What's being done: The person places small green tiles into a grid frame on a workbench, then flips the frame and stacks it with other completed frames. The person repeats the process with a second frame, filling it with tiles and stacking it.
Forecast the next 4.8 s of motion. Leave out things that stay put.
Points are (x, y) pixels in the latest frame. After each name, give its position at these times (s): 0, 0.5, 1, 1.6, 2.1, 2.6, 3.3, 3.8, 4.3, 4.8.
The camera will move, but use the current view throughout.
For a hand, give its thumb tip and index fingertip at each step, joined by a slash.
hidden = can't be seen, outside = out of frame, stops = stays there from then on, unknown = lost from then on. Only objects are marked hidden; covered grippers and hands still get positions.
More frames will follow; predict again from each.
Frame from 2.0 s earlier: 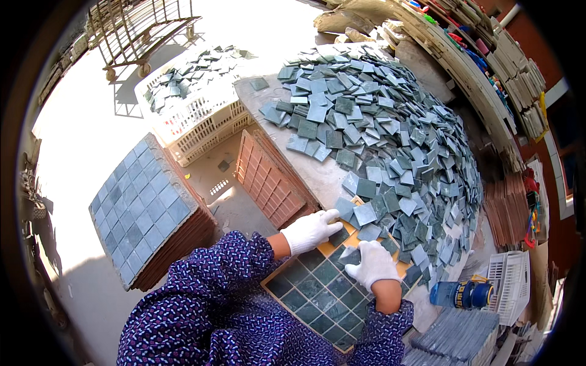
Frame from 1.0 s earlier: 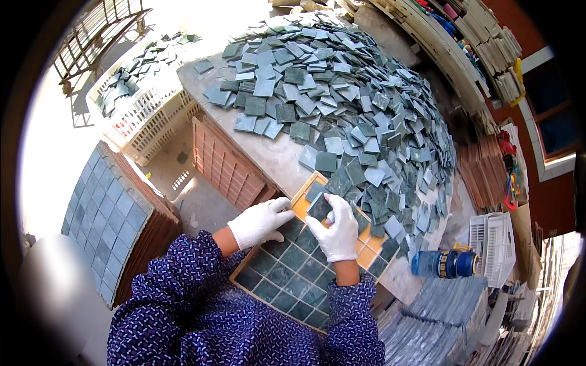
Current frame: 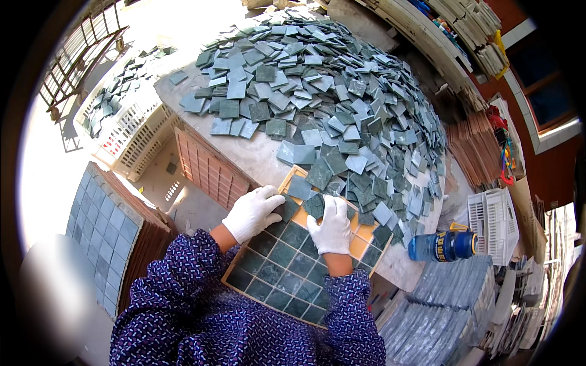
small green tile: (314, 206) (301, 217) hidden hidden hidden hidden hidden hidden hidden hidden
small pale grey-green tile: hidden (320, 200) (324, 200) (318, 226) (318, 224) hidden hidden hidden hidden hidden
small green tile: hidden (343, 214) (337, 209) (341, 235) (334, 234) (333, 233) hidden hidden hidden hidden
small dark green tile: (382, 235) (382, 235) (382, 235) (382, 235) (382, 235) (382, 235) (378, 230) (354, 243) stops
small pale blue-green tile: hidden (382, 213) (382, 213) (382, 213) (382, 213) (382, 213) (382, 213) (382, 213) (374, 215) (377, 227)
small green tile: hidden hidden hidden hidden hidden hidden hidden (357, 211) (353, 207) (335, 206)
left hand: (279, 217)/(284, 198) (280, 214)/(285, 197) (310, 206)/(324, 190) (306, 235)/(321, 215) (311, 236)/(319, 226) (310, 233)/(315, 224) (333, 256)/(345, 228) (326, 255)/(341, 238) (352, 224)/(358, 205) (343, 209)/(348, 203)
right hand: (310, 217)/(326, 196) (297, 229)/(307, 213) (331, 223)/(346, 202) (338, 246)/(347, 229) (332, 245)/(338, 231) (342, 245)/(344, 238) (368, 237)/(384, 223) (344, 253)/(353, 239) (360, 221)/(376, 206) (370, 233)/(374, 224)

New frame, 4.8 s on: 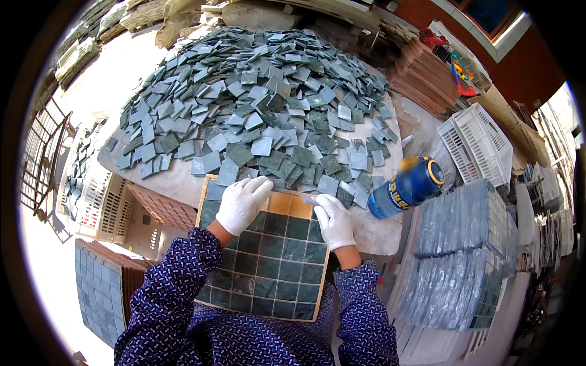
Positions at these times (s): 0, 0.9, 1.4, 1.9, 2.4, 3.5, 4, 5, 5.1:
small blue-green tile: (214, 190) (214, 190) (214, 190) (214, 190) (233, 190) (230, 190) (225, 188) (220, 189) (220, 190)
small mottled green tile: (246, 184) (246, 184) (246, 184) (248, 185) (264, 203) (241, 196) stops
small green tile: (263, 197) (276, 204) (287, 204) hidden hidden hidden hidden hidden hidden
left hand: (268, 196)/(270, 189) (269, 214)/(274, 189) (273, 212)/(282, 191) (231, 217)/(225, 200) (239, 202)/(231, 178) (226, 200)/(228, 184) (223, 189)/(228, 178) (222, 199)/(217, 176) (221, 197)/(215, 181)
right hand: (316, 209)/(318, 198) (307, 206)/(306, 196) (298, 205)/(299, 192) (253, 200)/(267, 175) (279, 215)/(280, 189) (253, 207)/(256, 191) (256, 199)/(261, 191) stops

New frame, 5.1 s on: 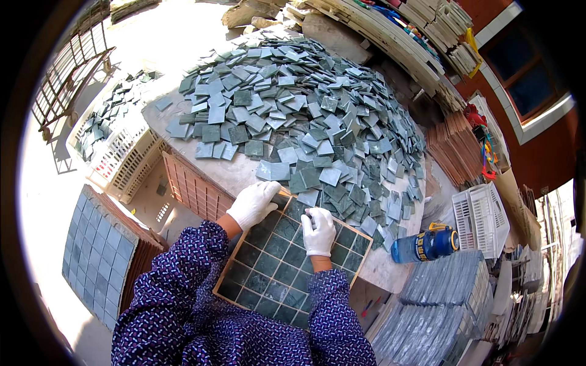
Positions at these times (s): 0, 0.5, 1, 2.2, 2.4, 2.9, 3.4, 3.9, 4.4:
small blue-green tile: (279, 199) (200, 256) (216, 272) hidden hidden hidden hidden hidden hidden
small green tile: hidden (309, 198) (277, 199) (298, 214) stops
left hand: (275, 205)/(276, 189) (195, 251)/(197, 250) (209, 269)/(212, 266) (246, 219)/(243, 190) (285, 230)/(285, 196) (277, 215)/(277, 189) (275, 316)/(292, 294) (257, 304)/(260, 275) (259, 296)/(262, 269)
right hand: (303, 216)/(309, 211) (313, 194)/(318, 189) (283, 204)/(289, 190) (259, 236)/(274, 208) (328, 250)/(359, 239) (284, 234)/(305, 210) (302, 290)/(319, 265) (313, 284)/(329, 260) (306, 299)/(317, 280)

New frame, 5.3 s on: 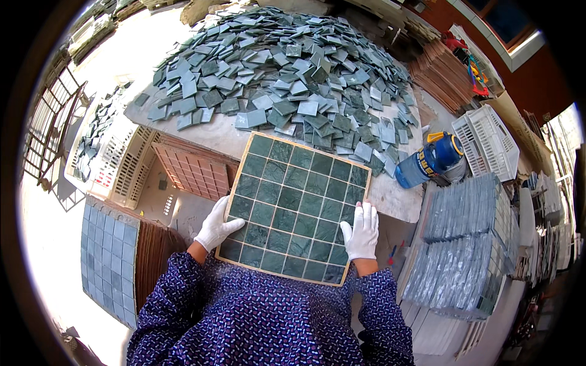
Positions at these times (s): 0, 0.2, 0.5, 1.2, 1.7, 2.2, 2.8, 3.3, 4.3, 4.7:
yellow grid frame: (296, 208) (297, 207) (296, 206) (297, 206) (298, 207) (300, 206) (289, 204) (290, 212) (297, 211) (279, 209)
left hand: (243, 220)/(234, 197) (246, 212)/(236, 193) (244, 214)/(234, 195) (242, 215)/(233, 196) (239, 213)/(233, 194) (243, 213)/(235, 194) (213, 218)/(223, 209) (240, 222)/(236, 204) (231, 172)/(226, 154) (233, 194)/(226, 182)
right hand: (338, 225)/(353, 205) (329, 229)/(334, 214) (321, 232)/(325, 223) (323, 244)/(337, 232) (326, 239)/(335, 237) (315, 234)/(325, 233) (244, 269)/(238, 236) (338, 229)/(331, 219) (351, 238)/(350, 234) (272, 239)/(266, 228)

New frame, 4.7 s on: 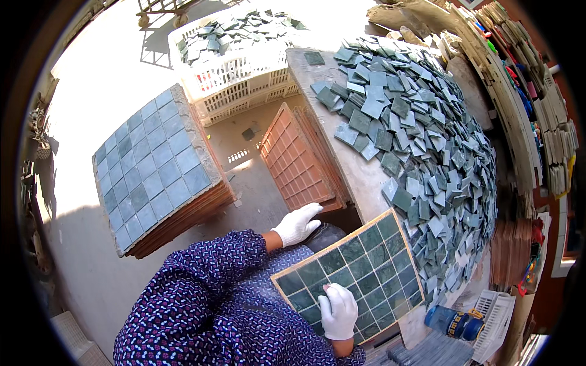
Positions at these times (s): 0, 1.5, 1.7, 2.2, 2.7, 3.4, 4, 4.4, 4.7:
orange board marked A: (293, 163) (293, 163) (293, 163) (293, 163) (293, 163) (277, 155) (250, 159) (288, 134) (361, 252)
left hand: (316, 223)/(319, 206) (308, 256)/(308, 253) (316, 259)/(308, 256) (318, 254)/(305, 250) (307, 213)/(302, 222) (302, 186)/(295, 170) (235, 162)/(238, 148) (177, 231)/(205, 191) (236, 248)/(281, 231)
right hand: (324, 296)/(331, 288) (314, 281)/(320, 272) (334, 288)/(340, 282) (317, 281)/(324, 270) (359, 297)/(365, 290) (366, 305)/(368, 300) (364, 302)/(368, 296) (333, 317)/(334, 260) (366, 315)/(382, 306)

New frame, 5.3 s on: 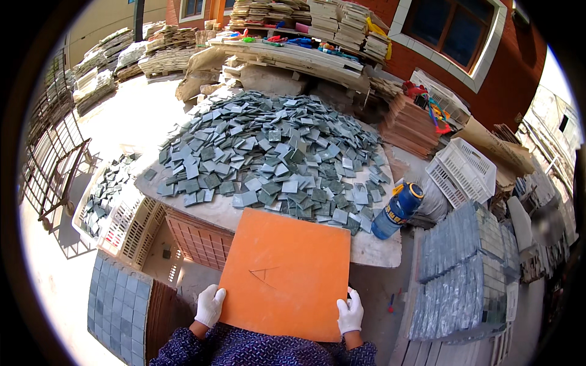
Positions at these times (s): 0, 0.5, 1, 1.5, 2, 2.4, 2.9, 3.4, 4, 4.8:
yellow grid frame: (284, 271) (284, 271) (284, 271) (290, 260) (297, 246) (303, 232) (286, 276) stops
orange board marked A: (287, 274) (289, 186) (285, 278) (290, 269) (288, 271) (304, 233) (284, 339) (281, 322) hidden hidden
left hand: (222, 291)/(219, 295) (230, 302)/(241, 281) (222, 277)/(221, 281) (236, 267)/(223, 274) (242, 252)/(248, 255) (242, 232)/(243, 221) (231, 266)/(239, 254) (253, 229)/(256, 217) (253, 236)/(253, 220) (232, 295)/(236, 280)
right hand: (339, 302)/(344, 290) (367, 280)/(356, 258) (342, 288)/(340, 292) (339, 278)/(347, 287) (332, 276)/(329, 272) (353, 257)/(356, 244) (345, 278)/(351, 269) (338, 239)/(338, 232) (328, 241)/(334, 230) (331, 316)/(330, 305)

